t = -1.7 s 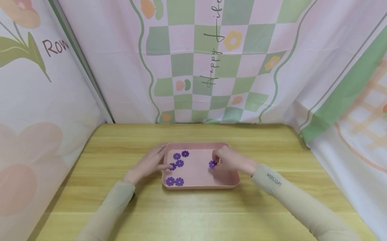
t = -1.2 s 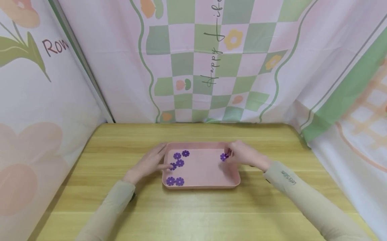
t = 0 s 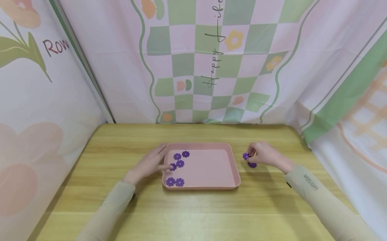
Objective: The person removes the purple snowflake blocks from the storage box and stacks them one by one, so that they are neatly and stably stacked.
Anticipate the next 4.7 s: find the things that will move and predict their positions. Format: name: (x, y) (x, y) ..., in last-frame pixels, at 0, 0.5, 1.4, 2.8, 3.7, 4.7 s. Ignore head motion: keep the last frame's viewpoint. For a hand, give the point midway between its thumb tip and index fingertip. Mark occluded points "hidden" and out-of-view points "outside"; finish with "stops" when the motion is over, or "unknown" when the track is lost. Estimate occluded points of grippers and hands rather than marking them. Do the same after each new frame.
purple snowflake block: (247, 156) (251, 160) (252, 162) stops
right hand: (256, 158) (260, 161) (260, 164) (249, 152) (218, 150) (197, 152)

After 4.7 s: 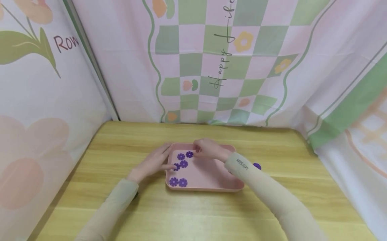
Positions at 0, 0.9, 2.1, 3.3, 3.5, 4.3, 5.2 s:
purple snowflake block: (189, 155) (190, 154) (191, 157) (192, 158) (192, 158) (192, 159) (197, 158)

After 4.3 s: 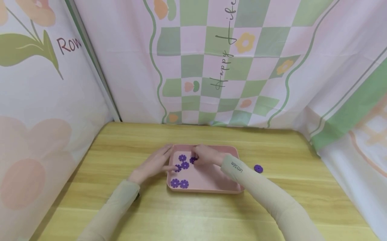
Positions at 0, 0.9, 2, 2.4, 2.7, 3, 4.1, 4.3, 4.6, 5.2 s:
purple snowflake block: (193, 160) (199, 159) (222, 154) (232, 153) (239, 153) (246, 154) (258, 166) stops
right hand: (202, 161) (207, 161) (230, 156) (240, 155) (248, 155) (256, 156) (267, 168) stops

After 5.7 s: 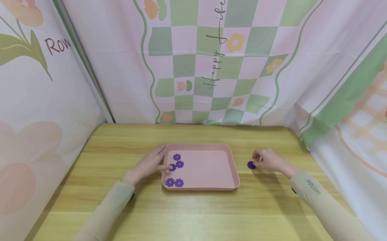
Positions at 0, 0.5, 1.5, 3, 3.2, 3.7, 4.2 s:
right hand: (261, 162) (254, 156) (221, 151) (193, 159) (191, 161) (188, 163) (188, 163)

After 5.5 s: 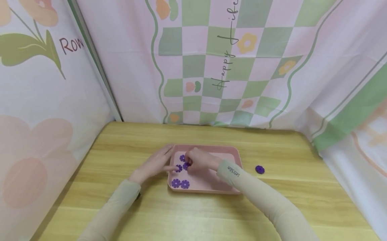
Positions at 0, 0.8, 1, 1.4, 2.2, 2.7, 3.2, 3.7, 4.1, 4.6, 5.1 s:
purple snowflake block: (186, 166) (197, 162) (201, 161) (209, 159) (230, 156) (244, 157) (252, 161) (258, 166) stops
right hand: (196, 166) (205, 163) (208, 162) (218, 161) (239, 158) (253, 159) (262, 163) (267, 168) stops

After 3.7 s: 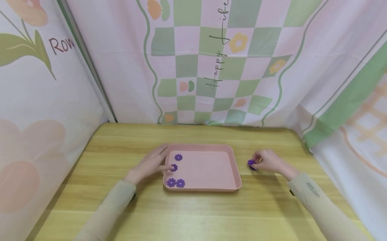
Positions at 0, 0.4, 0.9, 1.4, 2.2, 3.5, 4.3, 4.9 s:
right hand: (260, 165) (262, 166) (262, 167) (262, 167) (262, 164) (233, 151) (210, 153) (201, 154)

